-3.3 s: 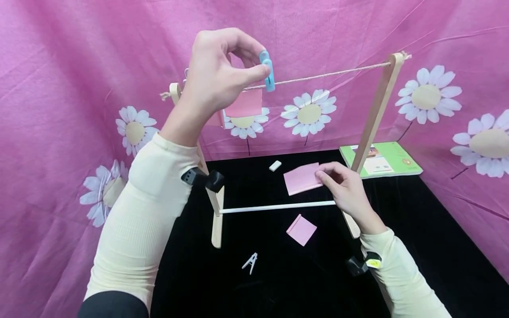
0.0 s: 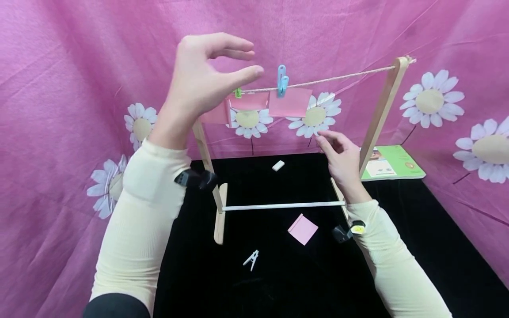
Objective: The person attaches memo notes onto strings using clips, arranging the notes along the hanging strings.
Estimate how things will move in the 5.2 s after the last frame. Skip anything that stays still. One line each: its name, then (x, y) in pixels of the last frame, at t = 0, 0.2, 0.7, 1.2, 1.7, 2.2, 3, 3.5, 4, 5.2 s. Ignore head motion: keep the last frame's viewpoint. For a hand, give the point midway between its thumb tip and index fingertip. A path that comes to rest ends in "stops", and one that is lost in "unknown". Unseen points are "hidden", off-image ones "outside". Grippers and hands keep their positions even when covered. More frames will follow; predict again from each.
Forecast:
light grey clothespin: (252, 260) (252, 260) (252, 260) (252, 260) (252, 257) (252, 258) (252, 254) (251, 251) (247, 248) (252, 252)

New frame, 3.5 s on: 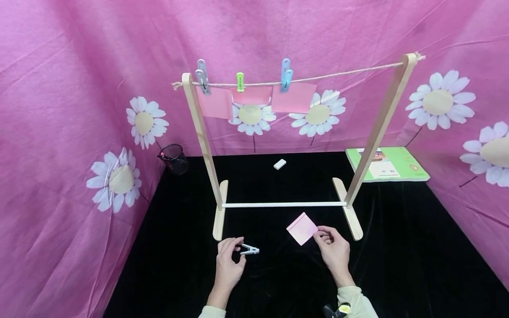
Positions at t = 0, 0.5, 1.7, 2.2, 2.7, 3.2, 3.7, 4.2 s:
pink memo note with curled edge: (302, 229) (302, 229) (305, 229) (307, 230) (310, 231) (311, 230) (324, 192) (334, 151)
light grey clothespin: (250, 250) (246, 247) (251, 250) (251, 249) (251, 246) (260, 229) (311, 158) (348, 83)
left hand: (247, 251) (245, 248) (253, 253) (252, 250) (252, 245) (261, 226) (311, 150) (352, 67)
right hand: (323, 233) (324, 234) (326, 235) (328, 235) (332, 234) (331, 227) (345, 188) (356, 142)

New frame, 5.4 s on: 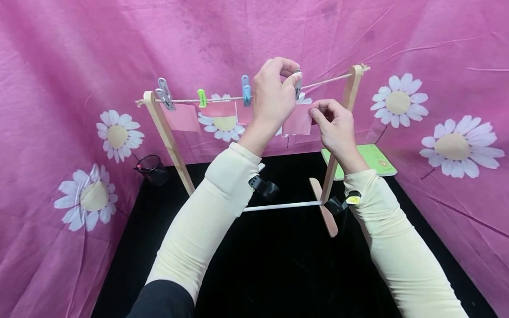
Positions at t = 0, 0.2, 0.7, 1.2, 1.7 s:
right hand: (316, 107) (315, 103) (315, 100) (316, 97) (316, 95)

